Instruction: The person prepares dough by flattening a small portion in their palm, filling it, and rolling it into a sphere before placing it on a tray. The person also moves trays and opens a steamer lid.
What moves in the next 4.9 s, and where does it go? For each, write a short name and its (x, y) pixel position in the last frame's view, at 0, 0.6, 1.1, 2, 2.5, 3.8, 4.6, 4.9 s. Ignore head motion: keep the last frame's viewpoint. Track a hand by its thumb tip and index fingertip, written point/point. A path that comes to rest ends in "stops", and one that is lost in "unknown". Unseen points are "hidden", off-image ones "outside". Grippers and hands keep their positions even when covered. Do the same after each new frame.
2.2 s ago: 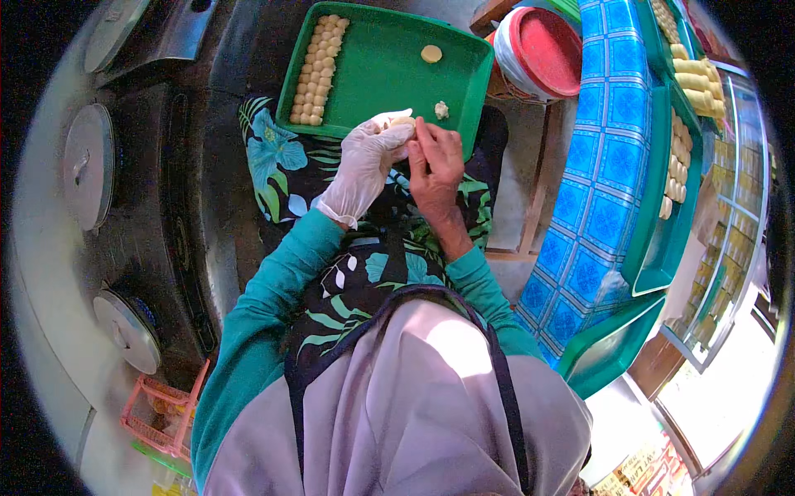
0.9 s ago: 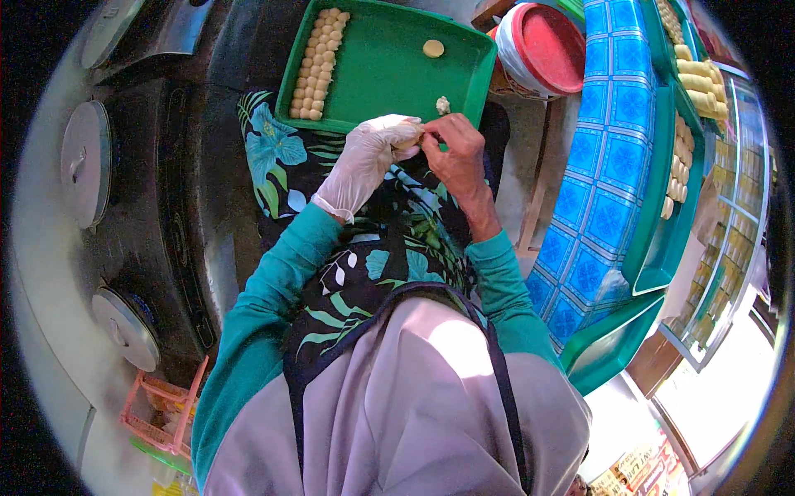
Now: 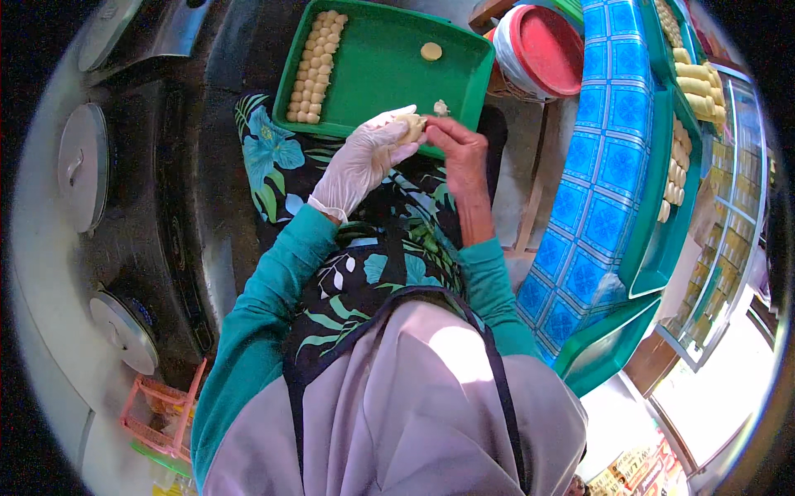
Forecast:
round filled dough pastry: (412, 128) (405, 133) (412, 129) (426, 115) (424, 124) (412, 133) (665, 215) (665, 207)
left hand: (400, 121)/(412, 110) (412, 139)/(416, 125) (407, 121)/(415, 111) (407, 106)/(426, 91) (419, 121)/(424, 107) (432, 128)/(440, 98) (327, 92)/(366, 93) (315, 100)/(351, 98)
right hand: (428, 130)/(425, 121) (423, 144)/(420, 128) (417, 151)/(413, 126) (425, 136)/(473, 102) (427, 140)/(465, 102) (427, 140)/(430, 125) (669, 217)/(668, 215) (673, 215)/(672, 215)

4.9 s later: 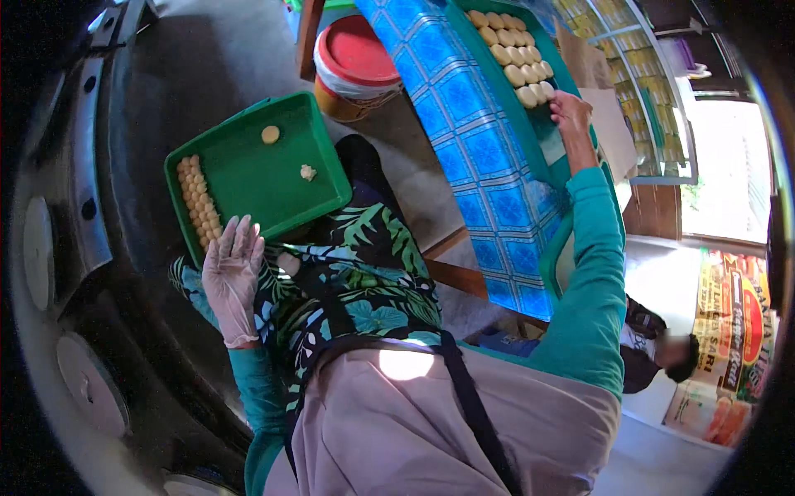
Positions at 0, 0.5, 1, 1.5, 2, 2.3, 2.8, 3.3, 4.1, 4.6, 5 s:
pale dough wrapper piece: (307, 172) (307, 172) (265, 183) (263, 188) (260, 189) (263, 186) (267, 181) (262, 183) (264, 182) (257, 187) (255, 193)
left hand: (212, 239)/(236, 219) (200, 243)/(216, 220) (244, 234)/(232, 217) (273, 216)/(265, 192) (280, 221)/(277, 211) (281, 221)/(278, 213) (278, 205)/(255, 181) (286, 207)/(257, 185) (278, 205)/(257, 183) (269, 229)/(264, 221) (271, 229)/(265, 213)
right hand: (557, 91)/(558, 91) (342, 187)/(331, 173) (277, 184)/(253, 173) (256, 153)/(232, 139) (243, 160)/(212, 157) (236, 171)/(207, 168) (284, 164)/(259, 157) (291, 176)/(265, 173) (280, 173)/(255, 174) (237, 145)/(206, 142) (229, 160)/(201, 158)

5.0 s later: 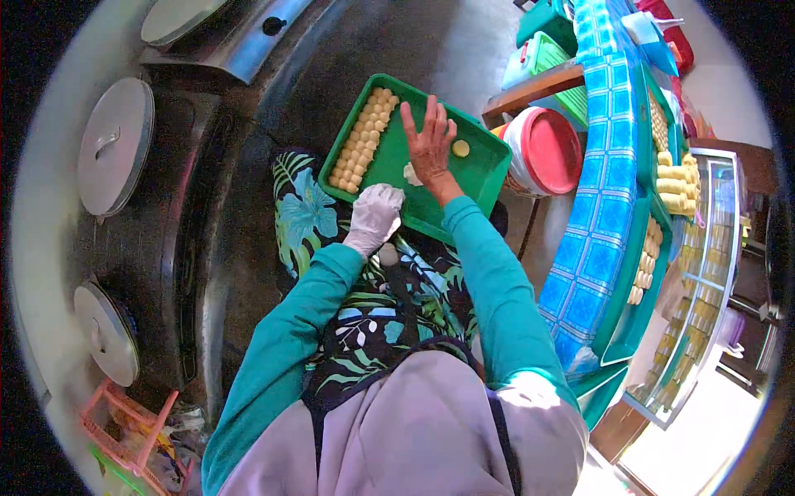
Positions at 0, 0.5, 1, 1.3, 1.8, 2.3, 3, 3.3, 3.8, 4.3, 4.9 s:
left hand: (396, 209)/(404, 195) (400, 206)/(406, 197) (424, 207)/(420, 174) (417, 209)/(418, 178) (422, 194)/(427, 162) (416, 193)/(418, 161) (407, 201)/(410, 173) (414, 192)/(417, 158) (415, 205)/(415, 174) (416, 194)/(418, 165) (428, 195)/(428, 163)
right hand: (420, 130)/(408, 106) (407, 141)/(390, 117) (441, 205)/(427, 181) (444, 203)/(429, 175) (444, 186)/(430, 164) (440, 195)/(429, 173) (430, 177)/(411, 161) (432, 176)/(419, 161) (438, 204)/(423, 182) (434, 187)/(426, 166) (457, 156)/(463, 139)

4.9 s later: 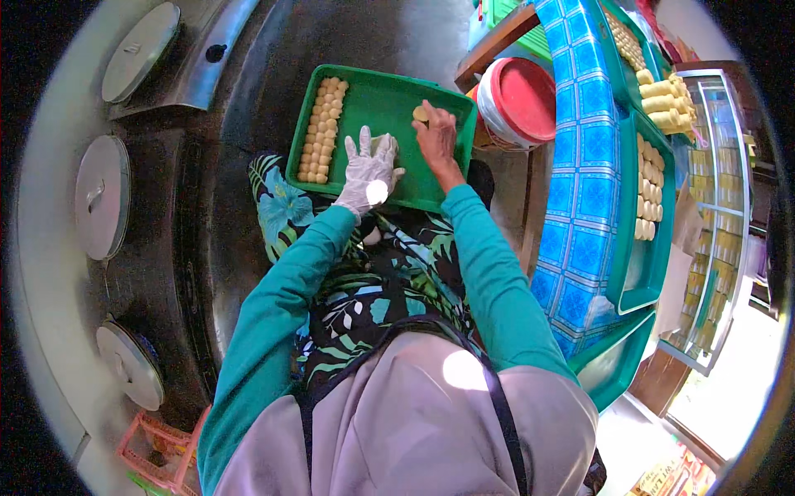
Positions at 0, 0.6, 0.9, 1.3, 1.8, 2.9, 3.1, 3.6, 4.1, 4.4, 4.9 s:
pale dough wrapper piece: (386, 144) (372, 149) (373, 148) (373, 145) (375, 145) (380, 148) (382, 147) (383, 155) (378, 161) (382, 162) (406, 174)
yellow filling disc: (421, 114) (383, 145) (386, 146) (384, 146) (384, 147) (385, 150) (387, 149) (386, 156) (383, 159) (386, 156) (414, 168)
left hand: (397, 169)/(389, 138) (362, 157)/(357, 158) (370, 152)/(361, 157) (371, 151)/(360, 153) (368, 148)/(358, 144) (368, 157)/(369, 159) (373, 154)/(375, 155) (380, 146)/(384, 147) (372, 149)/(378, 149) (378, 152)/(381, 149) (396, 159)/(403, 151)
right hand: (417, 123)/(418, 105) (384, 152)/(380, 125) (390, 152)/(390, 130) (386, 146)/(389, 139) (384, 148)/(385, 137) (381, 146)/(382, 137) (386, 145)/(386, 141) (385, 147)/(382, 145) (394, 149)/(391, 151) (386, 171)/(389, 167) (426, 173)/(421, 167)

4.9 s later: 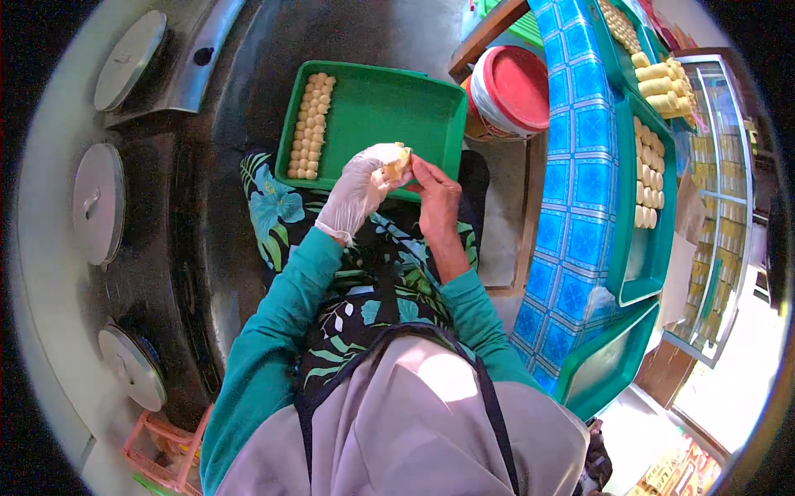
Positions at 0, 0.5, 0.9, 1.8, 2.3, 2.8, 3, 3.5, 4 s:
pale dough wrapper piece: (395, 166) (402, 177) (403, 190) (402, 197) (402, 192) (401, 187) (401, 181) (398, 182) (402, 190)
left hand: (384, 152)/(392, 143) (402, 171)/(408, 162) (407, 180)/(411, 162) (413, 188)/(402, 164) (407, 178)/(400, 161) (406, 182)/(399, 163) (405, 176)/(405, 160) (394, 171)/(400, 168) (402, 177)/(405, 178)
right hand: (415, 164)/(411, 158) (414, 177)/(418, 172) (412, 185)/(412, 172) (418, 188)/(415, 181) (423, 191)/(414, 174) (417, 191)/(408, 169) (424, 176)/(406, 164) (422, 167)/(405, 164) (416, 178)/(417, 176)

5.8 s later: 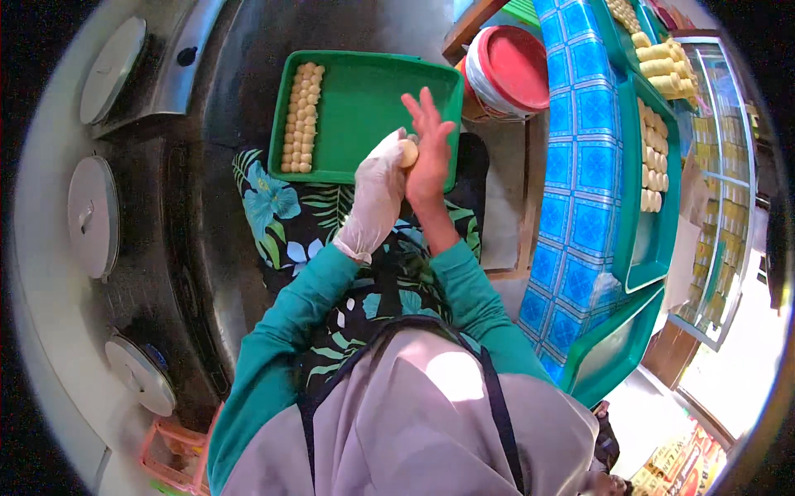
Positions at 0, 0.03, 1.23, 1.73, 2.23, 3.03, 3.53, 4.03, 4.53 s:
pale dough wrapper piece: (406, 153) (406, 152) (406, 160) (428, 166) (434, 172) (432, 179) (440, 175) (440, 170) (425, 161)
left hand: (396, 144)/(405, 127) (393, 144)/(404, 128) (390, 147)/(408, 136) (415, 160)/(421, 156) (430, 166)/(429, 156) (429, 174)/(430, 158) (441, 174)/(438, 151) (425, 154)/(428, 148) (416, 164)/(414, 152)
right hand: (458, 127)/(428, 95) (455, 126)/(429, 96) (400, 179)/(428, 135) (471, 137)/(468, 109) (488, 131)/(464, 113) (430, 182)/(430, 172) (439, 188)/(439, 179) (451, 172)/(451, 159) (427, 171)/(430, 155)

